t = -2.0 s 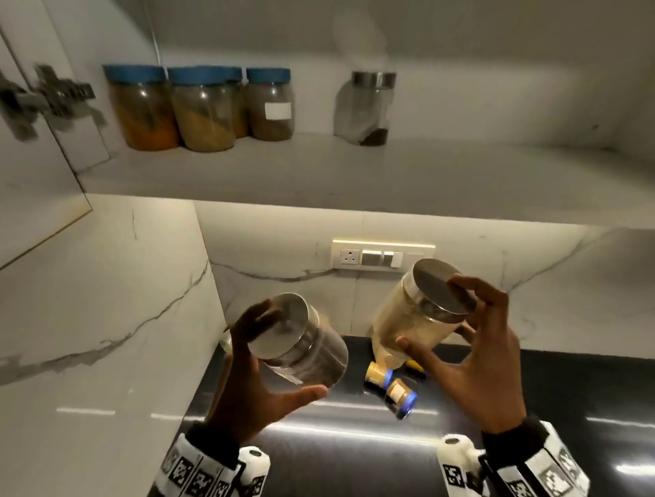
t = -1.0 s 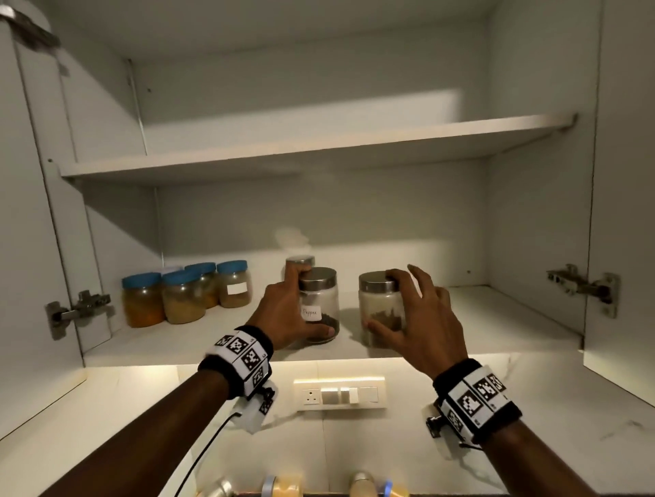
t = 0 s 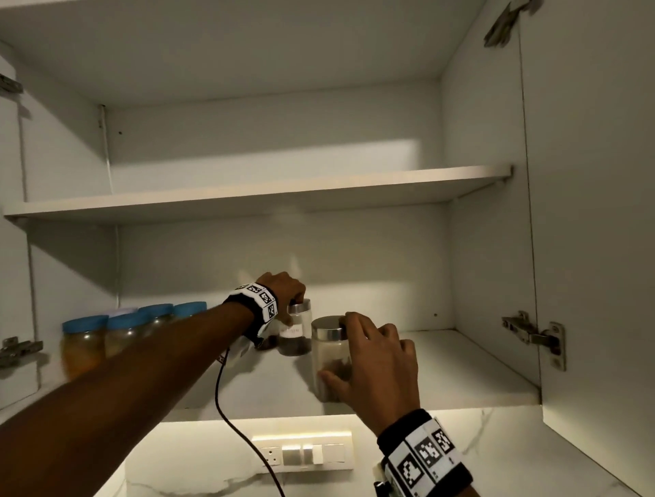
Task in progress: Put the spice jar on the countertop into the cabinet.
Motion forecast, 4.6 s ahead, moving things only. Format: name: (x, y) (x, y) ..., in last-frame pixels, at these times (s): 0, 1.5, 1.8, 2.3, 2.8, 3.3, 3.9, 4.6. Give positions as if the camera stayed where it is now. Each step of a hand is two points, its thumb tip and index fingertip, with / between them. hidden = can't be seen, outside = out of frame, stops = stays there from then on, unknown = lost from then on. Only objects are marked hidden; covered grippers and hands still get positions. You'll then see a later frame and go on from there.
steel-lidded jar of brown spice: (333, 357) (335, 333) (332, 324) (329, 320) stops
left hand: (292, 324)/(294, 301) (202, 392)/(240, 366) (185, 394)/(239, 360) (225, 385)/(233, 404) (196, 388)/(240, 367) (193, 390)/(237, 365) outside outside
right hand: (315, 375)/(339, 331) (329, 344)/(333, 310) (323, 334)/(329, 302) (319, 329)/(321, 295) (334, 332)/(330, 283) (324, 332)/(329, 293) outside outside

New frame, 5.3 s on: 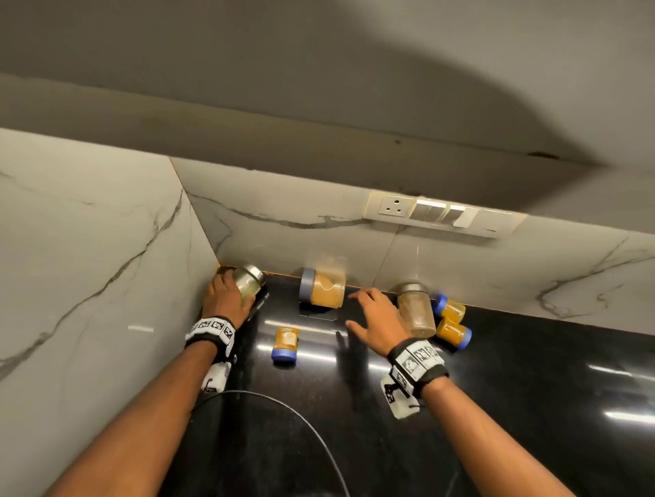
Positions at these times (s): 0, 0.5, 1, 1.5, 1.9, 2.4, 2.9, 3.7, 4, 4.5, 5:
steel-lidded jar of green cardamom: (247, 282) (248, 297) (240, 311) (265, 396) outside hidden outside outside outside outside outside
grey-lidded jar of yellow-brown spice: (322, 288) (312, 291) (347, 318) (459, 387) outside hidden hidden hidden hidden outside outside
left hand: (252, 304)/(228, 279) (254, 324)/(233, 287) (255, 327)/(227, 293) (295, 403)/(242, 330) outside/(247, 411) unknown
right hand: (346, 322)/(351, 296) (315, 313)/(323, 279) (339, 343)/(366, 299) (445, 432)/(520, 359) outside unknown

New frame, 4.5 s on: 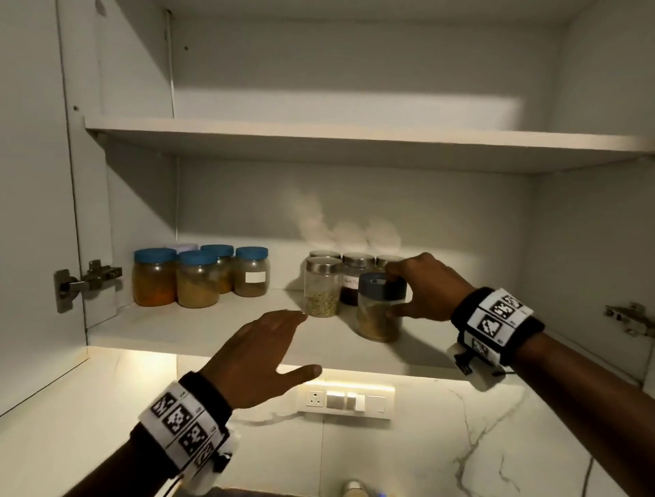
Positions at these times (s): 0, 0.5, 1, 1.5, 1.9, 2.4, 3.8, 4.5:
grey-lidded jar of yellow-brown spice: (381, 306) (361, 292) (361, 289) (360, 294) stops
labelled steel-lidded jar of tan powder: (354, 490) (354, 490) (354, 490) (354, 490) (354, 490) outside (368, 489) (426, 311)
small blue-lidded spice jar: outside outside outside outside outside outside outside (330, 324)
left hand: (322, 363)/(311, 305) (275, 366)/(271, 336) (273, 362)/(267, 335) (266, 363)/(266, 339) outside/(256, 490) outside outside (348, 339)/(335, 303)
right hand: (387, 314)/(388, 286) (362, 294)/(374, 281) (363, 292)/(373, 276) (333, 378)/(344, 372) outside outside/(355, 486) outside/(381, 448) (414, 325)/(430, 278)

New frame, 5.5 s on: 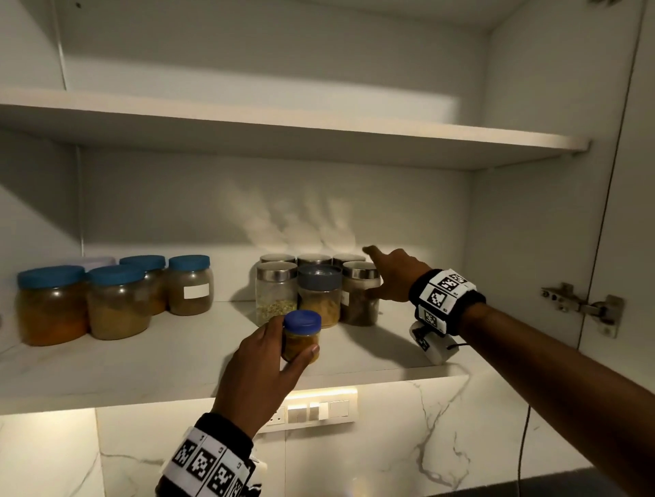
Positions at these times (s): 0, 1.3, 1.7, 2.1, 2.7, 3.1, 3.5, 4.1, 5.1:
small blue-lidded spice jar: (302, 336) (467, 298) (461, 290) stops
left hand: (316, 347)/(298, 326) (362, 352)/(346, 344) (364, 352)/(349, 339) (365, 352)/(350, 337) (368, 363)/(366, 342) outside outside outside outside
right hand: (365, 294)/(367, 256) (466, 288)/(468, 279) (462, 290)/(471, 280) (463, 291)/(468, 282) (416, 466)/(419, 456) outside outside outside outside

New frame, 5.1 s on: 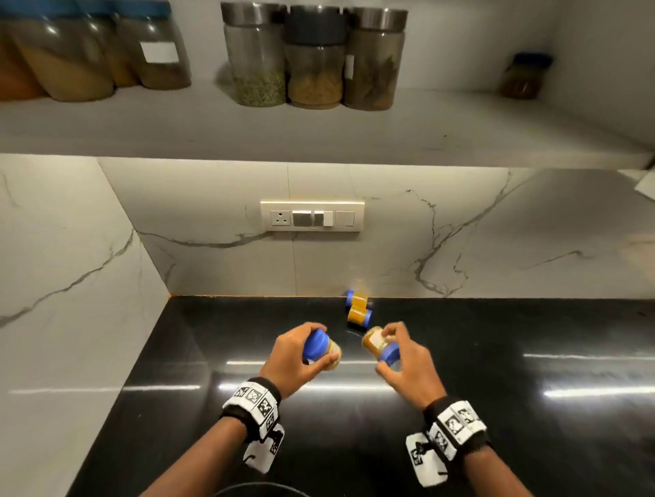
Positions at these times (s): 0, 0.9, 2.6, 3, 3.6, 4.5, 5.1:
small blue-lidded spice jar: (321, 348) (443, 71) (449, 93) (472, 92) (487, 85) (493, 84) (493, 84)
small blue-lidded spice jar: (381, 345) (575, 82) (539, 118) (534, 122) (538, 120) (509, 107) (472, 87)
left hand: (336, 357)/(325, 335) (480, 82)/(469, 25) (472, 89)/(492, 46) (490, 60)/(503, 38) (501, 69)/(515, 37) (351, 177)/(334, 151) (346, 171)/(335, 149)
right hand: (376, 367)/(380, 340) (580, 57)/(598, 44) (561, 105)/(569, 76) (544, 107)/(554, 98) (574, 99)/(578, 81) (523, 93)/(521, 73) (474, 69)/(475, 54)

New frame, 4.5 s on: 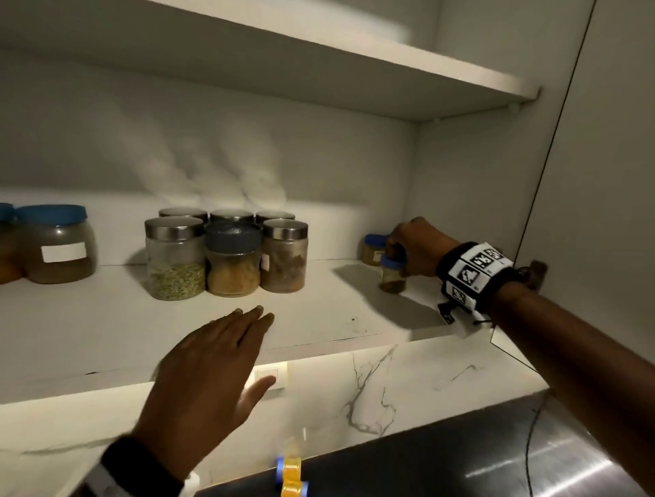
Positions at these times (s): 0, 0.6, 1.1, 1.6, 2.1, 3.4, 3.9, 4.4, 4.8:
small blue-lidded spice jar: (393, 274) (362, 256) (353, 250) stops
small blue-lidded jar of yellow powder: (290, 469) (290, 469) (290, 469) (290, 469) (290, 469) (291, 474) outside outside outside
small blue-lidded jar of orange-yellow powder: (295, 490) (295, 490) (295, 490) (295, 490) (295, 490) (305, 480) outside outside outside
left hand: (279, 380)/(258, 341) (272, 367)/(258, 338) (277, 373)/(268, 331) (265, 383)/(265, 337) outside (290, 480)/(277, 493) outside outside outside
right hand: (402, 275)/(396, 260) (363, 252)/(362, 244) (356, 246)/(356, 238) (356, 229)/(359, 213) outside outside outside outside outside

